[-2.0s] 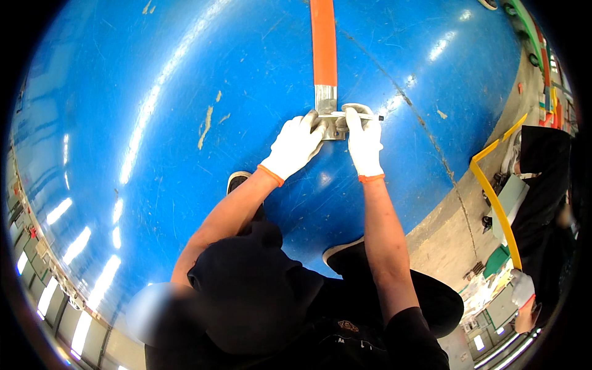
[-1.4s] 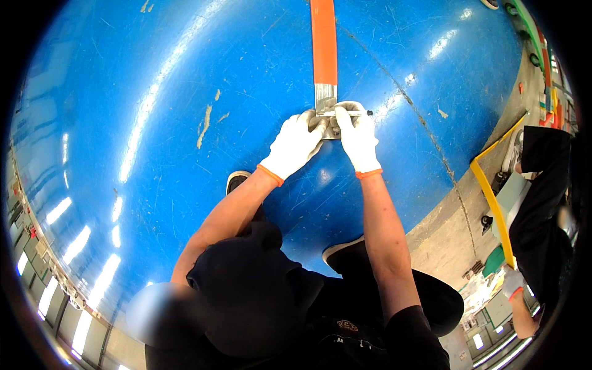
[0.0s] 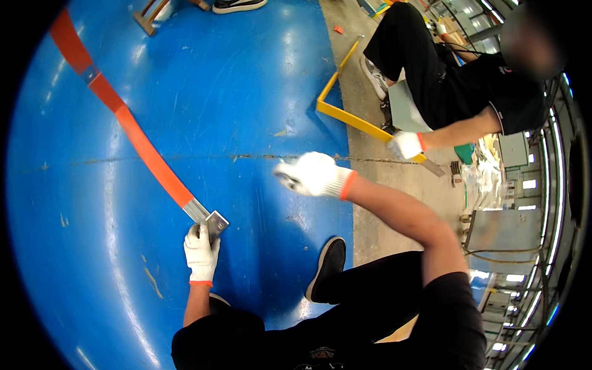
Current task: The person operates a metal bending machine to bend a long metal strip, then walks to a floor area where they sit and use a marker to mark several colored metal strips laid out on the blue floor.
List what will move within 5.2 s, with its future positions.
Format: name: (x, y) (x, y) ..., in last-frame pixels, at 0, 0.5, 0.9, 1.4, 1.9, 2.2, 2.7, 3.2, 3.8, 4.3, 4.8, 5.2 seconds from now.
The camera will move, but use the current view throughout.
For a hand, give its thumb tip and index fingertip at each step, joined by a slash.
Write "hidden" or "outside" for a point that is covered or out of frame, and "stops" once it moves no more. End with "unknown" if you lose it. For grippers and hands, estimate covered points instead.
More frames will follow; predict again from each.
white marker pen with black end: (289, 178) (329, 209) (298, 212) hidden hidden hidden hidden hidden (405, 229) (383, 168) (298, 210) (230, 211)
small metal plate with two holes: (214, 225) (207, 228) (249, 227) (363, 216) (387, 270) (387, 255) (393, 248) (399, 259) (401, 235) (380, 199) (298, 258) (218, 240)
bent yellow metal strip: (322, 99) (322, 99) (322, 99) (322, 99) (307, 99) (275, 138) (238, 191) (233, 164) (196, 205) (94, 324) (64, 258) (69, 239)
left hand: (215, 240)/(203, 222) (213, 243)/(195, 220) (252, 248)/(233, 219) (320, 134)/(301, 118) (303, 102)/(301, 100) (276, 143)/(269, 139) (249, 187)/(233, 182) (243, 135)/(237, 134) (196, 169)/(192, 150) (63, 325)/(51, 299) (33, 257)/(33, 239) (35, 223)/(36, 211)
right hand: (284, 188)/(281, 181) (321, 216)/(317, 212) (292, 223)/(282, 210) (373, 213)/(371, 204) (382, 234)/(381, 231) (385, 225)/(384, 222) (396, 235)/(395, 232) (401, 250)/(401, 248) (406, 236)/(406, 234) (389, 186)/(385, 165) (313, 233)/(299, 207) (220, 229)/(220, 203)

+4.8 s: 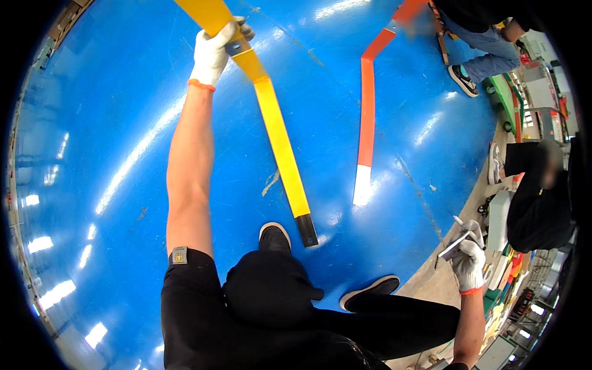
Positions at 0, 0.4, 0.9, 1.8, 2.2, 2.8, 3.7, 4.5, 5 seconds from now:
white marker pen with black end: (465, 227) (405, 197) (343, 228) (337, 224) (349, 218) (331, 231) (326, 222) stops
small metal plate with two holes: (452, 248) (381, 204) (322, 234) (307, 239) (307, 239) (309, 237) (307, 232) stops
bent yellow metal strip: (254, 72) (269, 71) (274, 82) (275, 82) (282, 81) (294, 183) stops
left hand: (232, 27)/(240, 22) (268, 21)/(269, 18) (280, 21)/(276, 15) (277, 6)/outside (266, 7)/outside (302, 251)/(298, 229) (300, 244)/(298, 226) stops
right hand: (463, 242)/(464, 226) (390, 200)/(398, 186) (329, 231)/(338, 219) (327, 233)/(333, 216) (340, 230)/(344, 212) (322, 247)/(321, 226) (319, 238)/(316, 220) stops

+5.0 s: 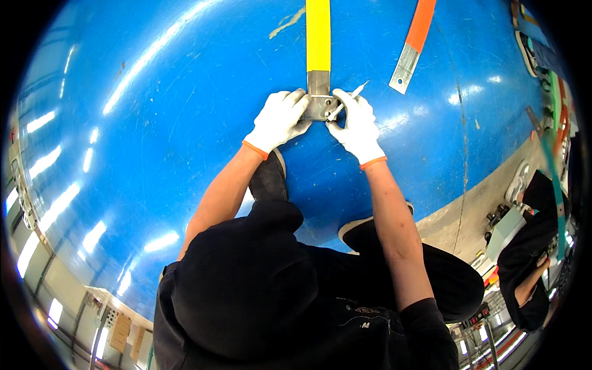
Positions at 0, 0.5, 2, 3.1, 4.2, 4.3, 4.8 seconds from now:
white marker pen with black end: (348, 100) (348, 100) (339, 94) (399, 79) (495, 172) (497, 171) (505, 183)
left hand: (306, 121)/(310, 96) (306, 121)/(310, 96) (331, 144)/(327, 109) (313, 137)/(317, 107) (305, 121)/(313, 91) (304, 121)/(312, 90) (308, 124)/(315, 98)
right hand: (331, 122)/(336, 92) (332, 123)/(336, 93) (332, 91)/(329, 88) (388, 70)/(384, 75) (484, 188)/(479, 178) (488, 190)/(481, 177) (500, 201)/(491, 183)

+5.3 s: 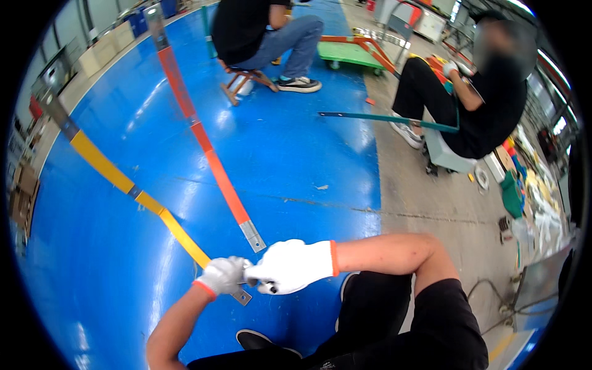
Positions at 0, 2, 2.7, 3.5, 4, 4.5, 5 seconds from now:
white marker pen with black end: (268, 285) (278, 278) (279, 277) (285, 277) (285, 277) (275, 277) (275, 277)
small metal plate with two holes: (246, 272) (263, 290) stops
left hand: (244, 285)/(242, 270) (256, 300)/(255, 287) stops
right hand: (266, 284)/(258, 280) (282, 285)/(277, 275) stops

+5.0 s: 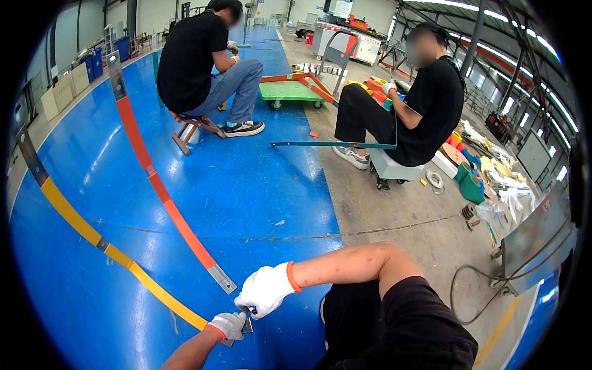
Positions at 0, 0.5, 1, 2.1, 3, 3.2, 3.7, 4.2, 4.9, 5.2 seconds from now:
white marker pen with black end: (251, 308) (252, 308) (252, 309) hidden (262, 299) (260, 295) (259, 297) (260, 298) (259, 298) (256, 304)
left hand: (241, 338)/(238, 324) (241, 337)/(237, 325) (242, 337)/(239, 323) (240, 336)/(238, 322) (244, 332)/(247, 316) (246, 331)/(249, 312) (246, 331)/(250, 311) (244, 331)/(248, 310) (243, 331)/(247, 311) (243, 333)/(245, 317)

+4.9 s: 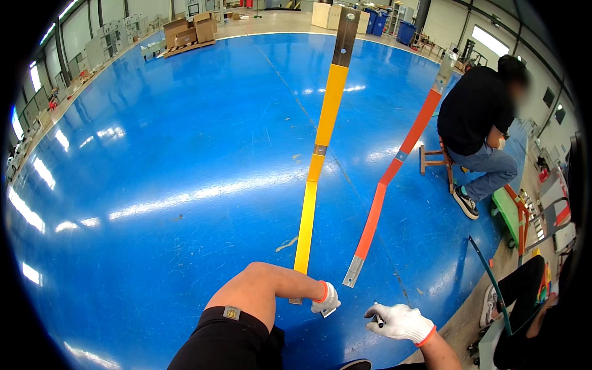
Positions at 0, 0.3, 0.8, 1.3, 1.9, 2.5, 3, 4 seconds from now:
white marker pen with black end: (379, 318) (373, 319) (370, 319) (364, 315) stops
left hand: (312, 309)/(331, 304) (311, 309)/(326, 305) (310, 309)/(322, 303) (304, 308)/(317, 299) stops

